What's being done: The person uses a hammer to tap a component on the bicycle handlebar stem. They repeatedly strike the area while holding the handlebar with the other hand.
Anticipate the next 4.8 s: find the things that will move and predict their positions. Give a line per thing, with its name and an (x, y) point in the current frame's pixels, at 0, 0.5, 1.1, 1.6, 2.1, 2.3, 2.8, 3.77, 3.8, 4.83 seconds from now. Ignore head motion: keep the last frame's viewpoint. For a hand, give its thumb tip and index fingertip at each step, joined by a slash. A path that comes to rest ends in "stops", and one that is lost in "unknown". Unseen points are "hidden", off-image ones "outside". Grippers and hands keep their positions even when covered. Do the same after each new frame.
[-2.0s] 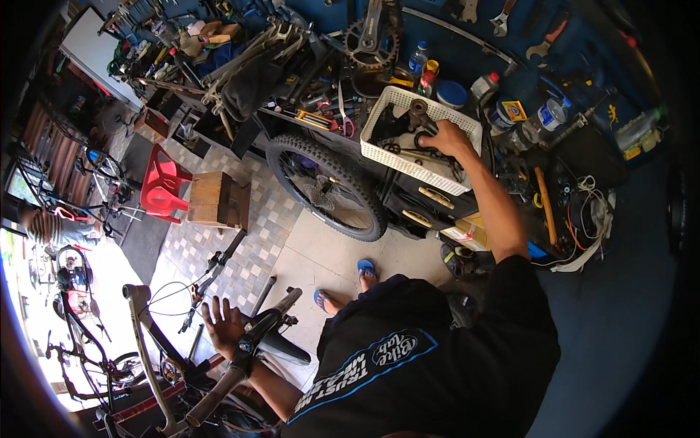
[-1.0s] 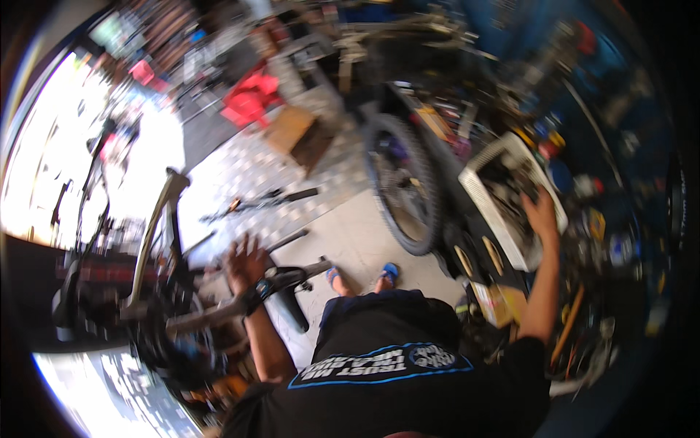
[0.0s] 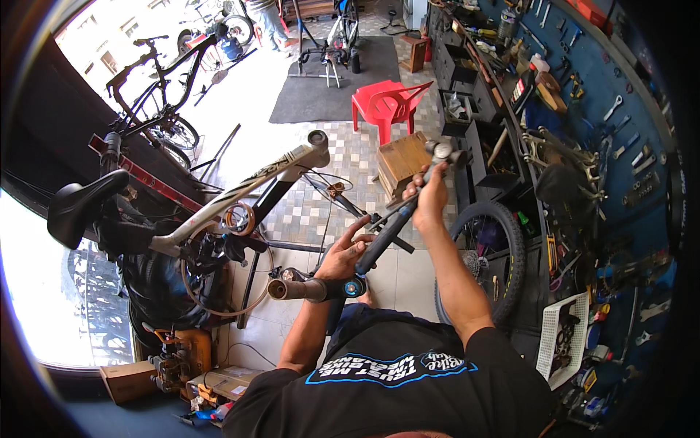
ball-peen hammer with black and blue handle: (407, 210) (377, 191) (402, 168) (408, 181) (408, 185) (411, 184) (411, 180) (377, 193) (376, 193) (355, 202)
thin metal punch rod: (392, 214) (365, 196) (364, 180) (368, 188) (365, 190) (367, 186) (368, 186) (340, 186) (340, 186) (325, 183)
black suspension fork with silver steerer tube: (328, 288) (315, 251) (324, 233) (329, 237) (306, 239) (307, 236) (318, 235) (310, 227) (310, 226) (309, 215)
left hand: (362, 244)/(370, 222) (358, 217)/(358, 212) (334, 190)/(340, 193) (344, 194)/(347, 197) (307, 200)/(307, 200) (308, 201)/(308, 198) (317, 205)/(311, 195) (304, 184)/(320, 179) (305, 184)/(319, 178) (308, 178)/(315, 176)
right hand: (446, 163)/(424, 170) (393, 145)/(378, 157) (380, 164)/(384, 162) (389, 176)/(389, 179) (391, 173)/(390, 176) (395, 172)/(395, 175) (395, 168)/(395, 171) (360, 178)/(359, 181) (359, 178)/(358, 181) (338, 186)/(335, 190)

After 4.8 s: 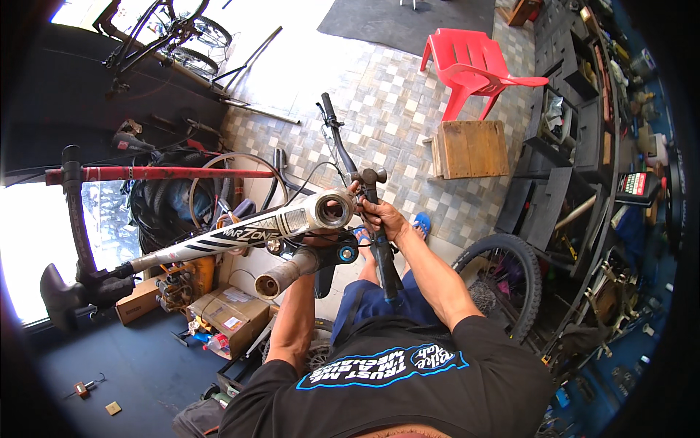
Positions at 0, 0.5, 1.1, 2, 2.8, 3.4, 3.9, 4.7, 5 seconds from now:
ball-peen hammer with black and blue handle: (380, 232) (379, 229) (403, 224) (402, 247) (408, 245) (411, 241) (420, 246) (393, 255) (415, 262)
left hand: (322, 201)/(337, 187) (325, 204)/(339, 188) (319, 208)/(339, 199) (324, 203)/(342, 198) (328, 205)/(343, 197) (328, 207)/(341, 199) (328, 209)/(340, 201) stops
right hand: (366, 202)/(360, 204) (368, 195)/(362, 199) (379, 197)/(377, 201) (380, 216)/(375, 220) (398, 210)/(388, 216) (403, 207)/(393, 212) (416, 204)/(406, 206) (387, 220)/(367, 220) (416, 226)/(405, 227)

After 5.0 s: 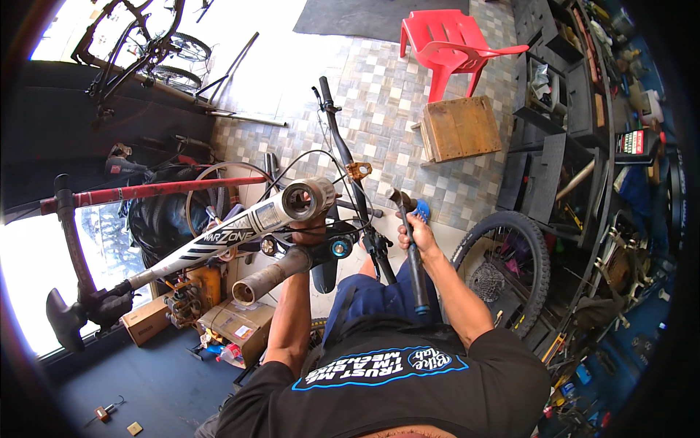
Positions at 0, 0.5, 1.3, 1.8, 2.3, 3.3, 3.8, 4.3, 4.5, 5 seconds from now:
ball-peen hammer with black and blue handle: (412, 250) (389, 245) (399, 249) (400, 247) (403, 250) (398, 248) (416, 250) (424, 235) (412, 236) (424, 235)
left hand: (309, 209)/(321, 200) (310, 203)/(322, 195) (330, 206)/(328, 194) (339, 201)/(338, 193) (347, 202)/(344, 195) (339, 198)/(337, 191) (342, 193)/(341, 186) stops
right hand: (409, 213)/(398, 214) (377, 213)/(359, 213) (385, 216)/(375, 223) (388, 212)/(380, 221) (392, 217)/(379, 218) (385, 212)/(367, 213) (406, 215)/(392, 214) (413, 200)/(405, 203) (395, 208)/(387, 195) (411, 209)/(414, 182)

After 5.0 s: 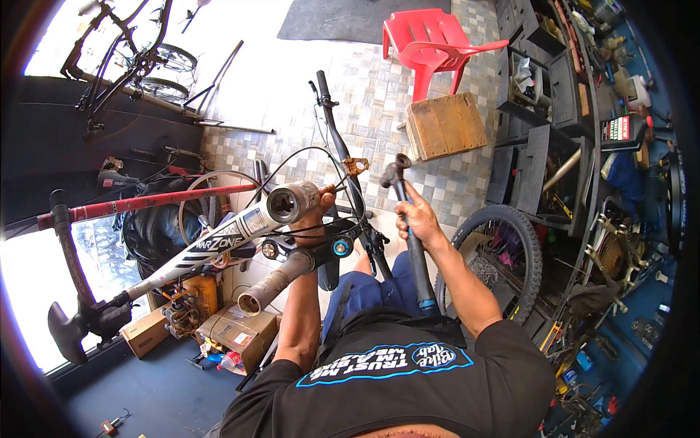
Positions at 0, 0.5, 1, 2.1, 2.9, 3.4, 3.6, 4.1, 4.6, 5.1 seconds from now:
ball-peen hammer with black and blue handle: (412, 233) (396, 237) (409, 231) (398, 237) (421, 239) (412, 237) (415, 238) (417, 236) (467, 255) (454, 275)
black suspension fork with silver steerer tube: (305, 255) (306, 254) (305, 255) hidden hidden hidden hidden (316, 251) (347, 235) (343, 237)
right hand: (398, 208)/(401, 182) (380, 224)/(372, 195) (397, 206)/(398, 180) (385, 202)/(371, 203) (413, 199)/(405, 201) (400, 203)/(393, 206) (403, 205)/(400, 211) (403, 205)/(394, 206) (449, 207)/(443, 207) (433, 215)/(426, 215)

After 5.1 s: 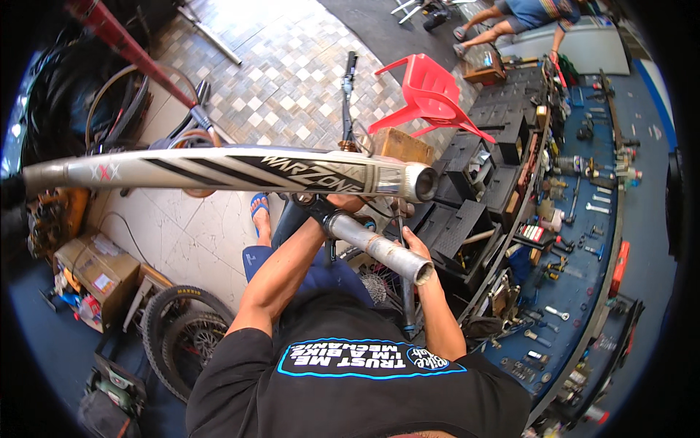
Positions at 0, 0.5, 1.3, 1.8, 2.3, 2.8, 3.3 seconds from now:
ball-peen hammer with black and blue handle: (407, 280) (398, 263) (394, 266) (387, 272) (367, 294) (355, 303) (322, 301)
black suspension fork with silver steerer tube: (326, 215) (309, 213) (272, 212) (273, 204) (273, 201) (288, 203) (298, 204)
left hand: (382, 194)/(386, 182) (353, 191)/(358, 179) (306, 190)/(311, 176) (307, 173)/(315, 162) (315, 169)/(325, 160) (335, 169)/(339, 163) (364, 174)/(359, 174)
right hand: (406, 228)/(397, 225) (403, 231)/(394, 226) (398, 235)/(394, 237) (395, 242)/(391, 245) (377, 268)/(372, 267) (360, 279)/(356, 277) (328, 285)/(328, 269)

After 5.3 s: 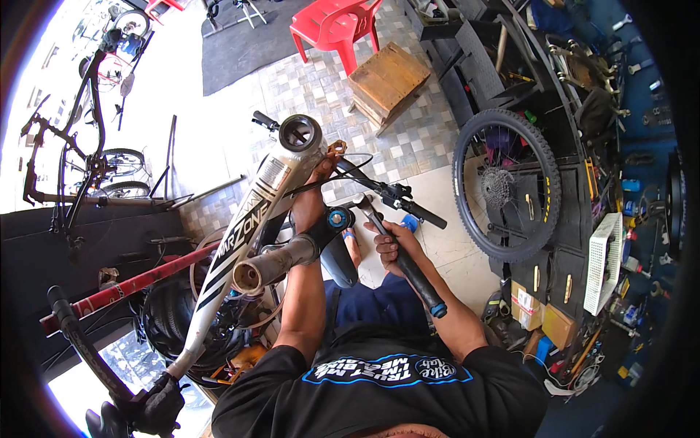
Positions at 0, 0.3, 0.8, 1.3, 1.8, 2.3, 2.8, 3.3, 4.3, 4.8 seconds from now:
ball-peen hammer with black and blue handle: (398, 254) (386, 240) (389, 235) (407, 236) (399, 234) (402, 235) (393, 235) (394, 233) (398, 235) (402, 242)
thin metal punch rod: (325, 180) (322, 173) (323, 173) (327, 177) (328, 177) (333, 174) (333, 174) (333, 160) (327, 158) (334, 172)
right hand: (384, 221)/(366, 222) (374, 203)/(354, 206) (378, 204)/(358, 203) (393, 205)/(391, 202) (381, 202)/(376, 199) (387, 196)/(370, 192) (381, 197)/(362, 193) (383, 195)/(366, 191) (385, 193)/(366, 188) (389, 206)/(374, 200)

